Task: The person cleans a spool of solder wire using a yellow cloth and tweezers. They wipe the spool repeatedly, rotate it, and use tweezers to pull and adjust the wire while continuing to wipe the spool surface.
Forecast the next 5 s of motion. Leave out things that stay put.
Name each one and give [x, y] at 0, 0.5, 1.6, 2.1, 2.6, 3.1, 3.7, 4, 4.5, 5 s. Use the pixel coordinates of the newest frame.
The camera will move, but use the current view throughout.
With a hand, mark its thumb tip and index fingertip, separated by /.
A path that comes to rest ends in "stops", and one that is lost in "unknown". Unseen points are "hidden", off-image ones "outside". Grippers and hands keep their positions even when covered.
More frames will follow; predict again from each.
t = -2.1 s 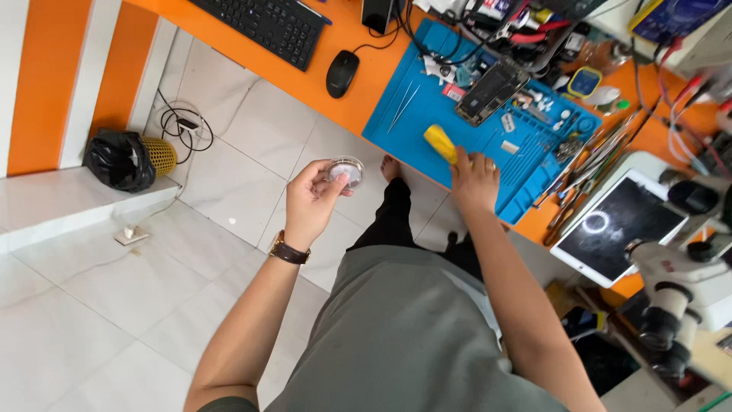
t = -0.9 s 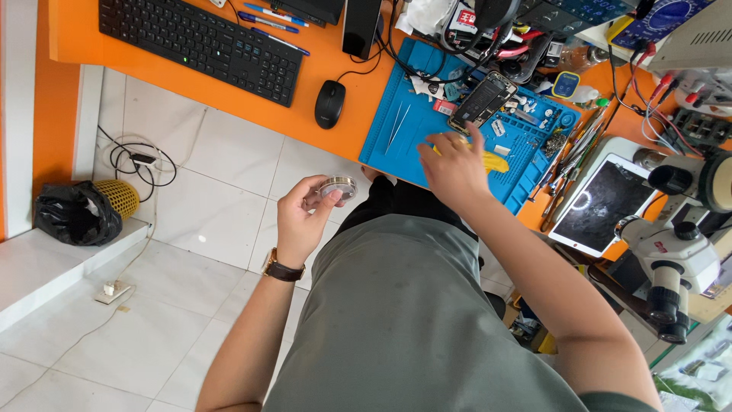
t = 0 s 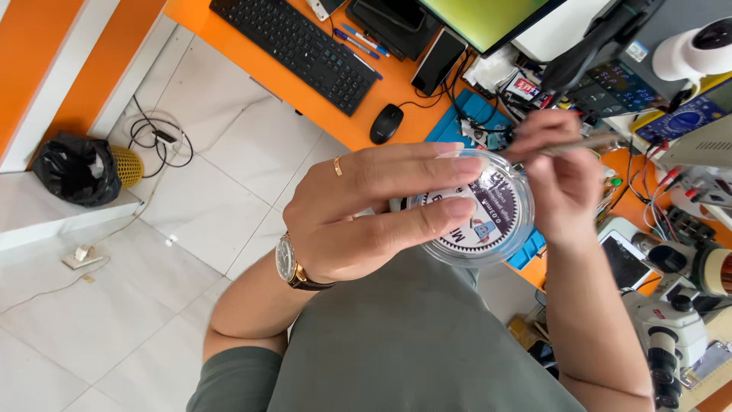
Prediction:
clear plastic wire spool: [471, 208] [478, 304] [497, 361] [496, 378] [495, 357] [476, 354] [480, 353] [481, 345] [465, 306] [460, 320]
metal tweezers: [575, 144] outside [648, 401] outside [583, 401] outside outside [598, 405] [573, 385] [562, 357]
left hand: [446, 213]/[461, 200] [456, 295]/[477, 298] [459, 328]/[497, 333] [465, 348]/[495, 342] [453, 328]/[491, 328] [453, 344]/[468, 320] [454, 353]/[477, 318] [467, 352]/[481, 320] [450, 319]/[451, 271] [463, 337]/[445, 285]
right hand: [534, 152]/[516, 152] outside [655, 386]/[644, 363] [570, 403]/[577, 391] outside/[566, 364] outside/[578, 349] outside/[590, 372] [569, 406]/[571, 358] [609, 407]/[538, 332] [569, 374]/[570, 337]

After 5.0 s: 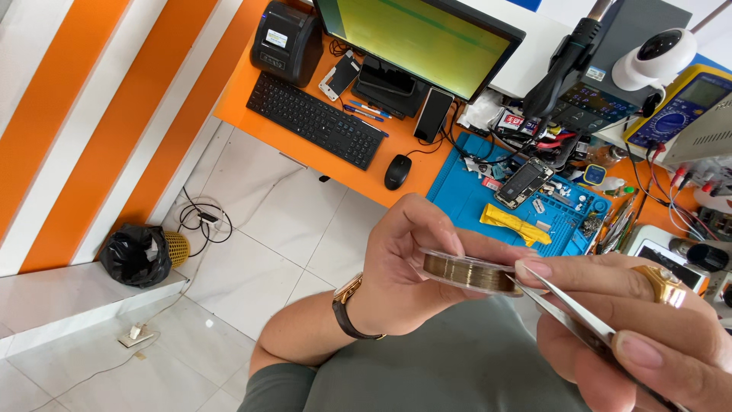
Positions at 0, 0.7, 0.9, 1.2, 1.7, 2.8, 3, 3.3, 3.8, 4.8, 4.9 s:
clear plastic wire spool: [470, 274] [465, 277] [464, 277] [456, 277] [454, 302] [467, 306] [466, 302] [464, 298] [464, 292] [475, 259] [480, 255]
metal tweezers: [589, 326] [597, 324] [597, 325] [600, 341] [608, 372] [587, 361] [582, 353] [573, 341] [575, 302] [569, 248] [562, 240]
left hand: [474, 285]/[454, 249] [459, 291]/[445, 253] [467, 295]/[445, 251] [447, 281]/[446, 268] [434, 294]/[443, 311] [444, 276]/[457, 303] [452, 267]/[456, 297] [450, 261]/[454, 293] [455, 269]/[455, 287] [481, 253]/[483, 262] [488, 251]/[492, 255]
right hand: [598, 339]/[596, 311] [622, 371]/[584, 304] [629, 378]/[593, 317] [631, 372]/[582, 319] outside/[650, 377] outside/[616, 356] [661, 410]/[609, 349] [647, 376]/[601, 331] [612, 320]/[570, 298] [576, 259]/[542, 269] [569, 245]/[539, 262]

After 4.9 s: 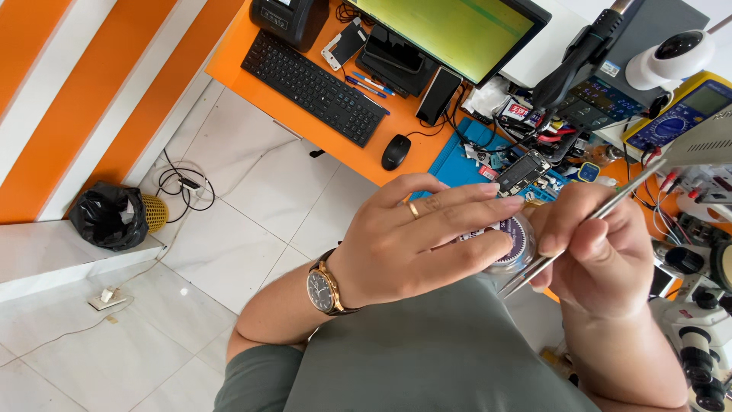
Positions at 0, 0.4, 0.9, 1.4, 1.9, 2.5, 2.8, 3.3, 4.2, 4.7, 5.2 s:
clear plastic wire spool: [494, 238] [426, 170] [457, 134] [445, 125] [561, 177] outside outside outside outside outside [689, 389]
yellow cloth: [493, 198] [493, 198] [493, 198] [544, 164] [611, 250] outside outside outside outside outside outside
metal tweezers: [583, 229] [629, 207] [520, 179] [466, 165] [435, 157] stops
left hand: [503, 234]/[506, 239] [435, 175]/[438, 153] [470, 144]/[456, 123] [458, 131]/[449, 116] [577, 184]/[556, 170] outside outside outside outside outside [688, 395]/[695, 368]
right hand: [592, 234]/[552, 250] [623, 209]/[586, 243] [432, 179]/[435, 180] [487, 218]/[496, 203] [570, 243]/[555, 229] outside outside outside outside outside outside

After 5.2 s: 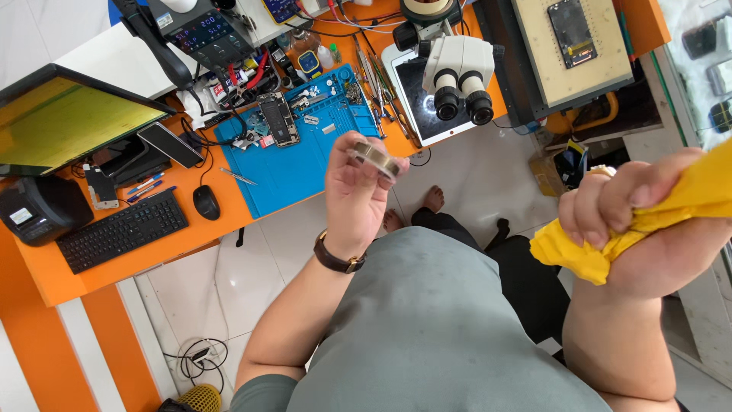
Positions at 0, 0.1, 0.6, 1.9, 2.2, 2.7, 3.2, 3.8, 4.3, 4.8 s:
clear plastic wire spool: [375, 161] [364, 176] [384, 212] [10, 266] outside outside outside outside outside outside
yellow cloth: [658, 214] [617, 183] [589, 211] [255, 174] [250, 176] [32, 237] outside outside outside outside
metal tweezers: [239, 176] [239, 176] [239, 176] hidden hidden outside outside outside outside outside
left hand: [371, 169]/[366, 143] [363, 183]/[359, 155] [376, 204]/[370, 181] [9, 270]/[5, 273] outside outside outside outside outside outside
right hand: [725, 192]/[629, 198] [688, 177]/[576, 179] [559, 255]/[543, 222] [263, 187]/[270, 172] [254, 189]/[264, 180] [1, 217]/[37, 218] outside outside outside outside

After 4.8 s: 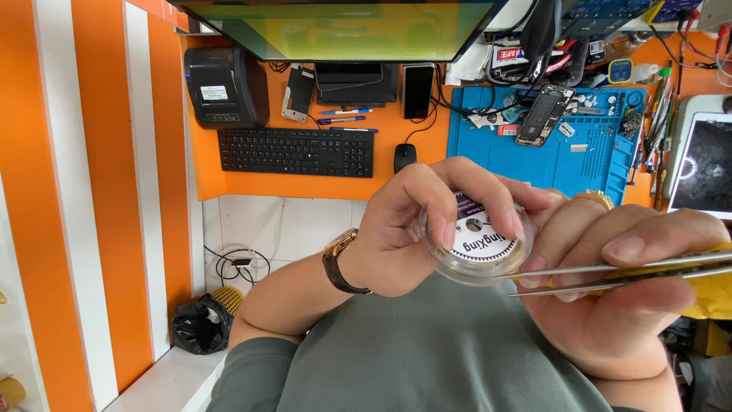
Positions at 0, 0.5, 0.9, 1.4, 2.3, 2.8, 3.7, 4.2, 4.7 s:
clear plastic wire spool: [476, 236] [470, 223] [470, 215] [466, 221] [463, 240] [470, 245] [469, 240] [465, 226] [491, 237]
yellow cloth: [692, 286] [674, 259] [677, 283] [659, 239] [673, 225] [684, 285] [690, 275] [595, 176] [591, 173]
metal tweezers: [623, 274] [608, 252] [604, 263] [597, 239] [624, 227] [629, 282] [634, 273] [566, 171] [565, 181]
left hand: [457, 240]/[447, 239] [449, 230]/[436, 224] [445, 225]/[438, 220] [442, 227]/[438, 230] [438, 246]/[445, 258] [443, 257]/[455, 263] [441, 248]/[451, 259] [454, 225]/[459, 245] [474, 220]/[497, 211]
right hand: [674, 297]/[619, 254] [662, 271]/[608, 234] [675, 299]/[621, 249] [643, 249]/[594, 224] [631, 244]/[575, 231] [654, 304]/[601, 260] [659, 297]/[603, 255] [566, 184]/[531, 204] [569, 196]/[546, 217]

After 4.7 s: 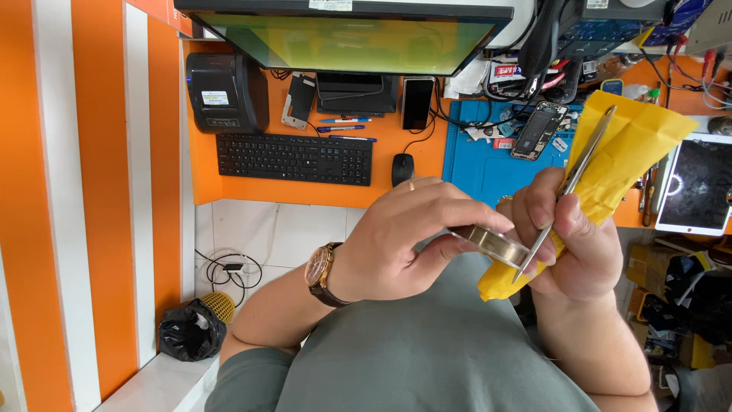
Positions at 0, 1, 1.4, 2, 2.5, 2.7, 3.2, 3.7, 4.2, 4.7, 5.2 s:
clear plastic wire spool: [492, 245] [455, 163] [489, 184] [519, 254] [622, 314] [697, 340] outside outside [679, 369] outside outside
yellow cloth: [589, 185] [508, 202] [556, 177] [593, 220] [701, 310] [701, 319] outside outside [698, 328] outside outside
metal tweezers: [565, 192] hidden hidden [478, 171] stops
left hand: [476, 228]/[499, 220] [451, 174]/[436, 143] [485, 195]/[486, 166] [530, 259]/[525, 248] [634, 329]/[617, 311] [698, 348]/[680, 330] outside outside [683, 381]/[691, 365] outside outside
right hand: [568, 207]/[545, 227] [473, 181]/[475, 182] [580, 181]/[524, 180] [609, 229]/[561, 213] [706, 303]/[680, 292] [729, 324]/[699, 304] outside outside [704, 347]/[691, 308] outside outside

